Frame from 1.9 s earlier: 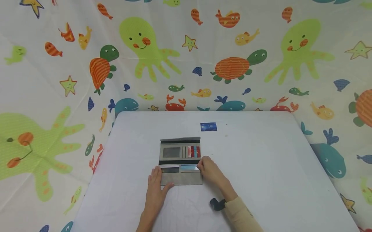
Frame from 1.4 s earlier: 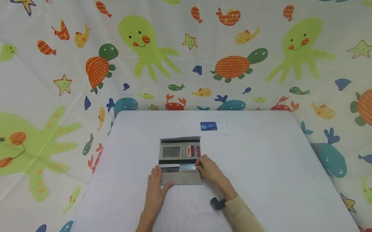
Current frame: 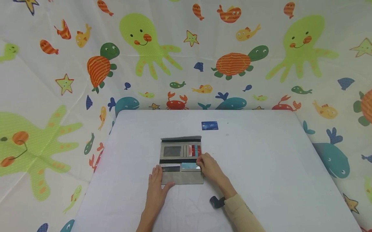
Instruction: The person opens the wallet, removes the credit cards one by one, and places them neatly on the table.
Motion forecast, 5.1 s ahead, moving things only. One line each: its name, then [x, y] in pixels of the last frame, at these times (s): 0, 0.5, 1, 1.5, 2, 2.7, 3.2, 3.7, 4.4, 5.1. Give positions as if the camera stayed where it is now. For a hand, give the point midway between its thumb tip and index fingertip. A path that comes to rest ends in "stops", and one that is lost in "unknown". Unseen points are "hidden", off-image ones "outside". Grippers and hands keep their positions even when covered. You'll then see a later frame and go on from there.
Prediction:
teal credit card: [189, 166] [190, 166] [190, 165] [190, 165] [190, 165] [191, 164] [191, 162] [193, 159] [195, 159] [195, 156]
right hand: [194, 163] [194, 166] [195, 166] [195, 165] [196, 165] [196, 164] [196, 159] [198, 157] stops

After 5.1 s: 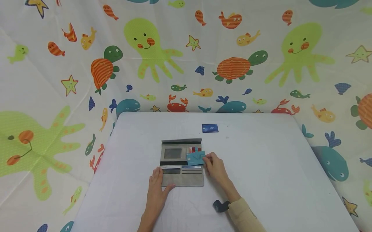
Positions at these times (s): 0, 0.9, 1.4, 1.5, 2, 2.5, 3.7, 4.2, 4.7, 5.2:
teal credit card: [196, 159] [210, 146] [216, 143] [216, 143] [213, 141] [212, 139] stops
right hand: [201, 159] [215, 150] [221, 146] [221, 145] [218, 143] [217, 141] [217, 140] [217, 140] [217, 140] [214, 142]

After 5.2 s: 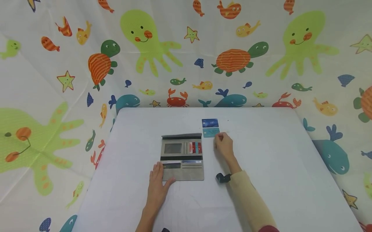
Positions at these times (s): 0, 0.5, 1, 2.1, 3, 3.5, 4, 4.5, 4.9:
right hand: [213, 136] [207, 144] [202, 153] [197, 162] stops

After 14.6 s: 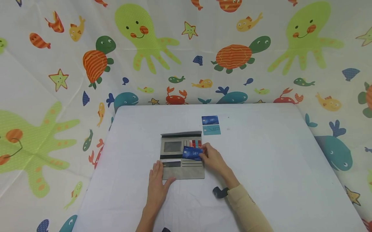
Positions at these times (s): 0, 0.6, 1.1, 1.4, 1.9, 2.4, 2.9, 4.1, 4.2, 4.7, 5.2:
dark blue credit card: [193, 153] [196, 150] [202, 145] [206, 144] [212, 142] stops
right hand: [197, 152] [200, 150] [207, 146] [209, 146] [217, 143] stops

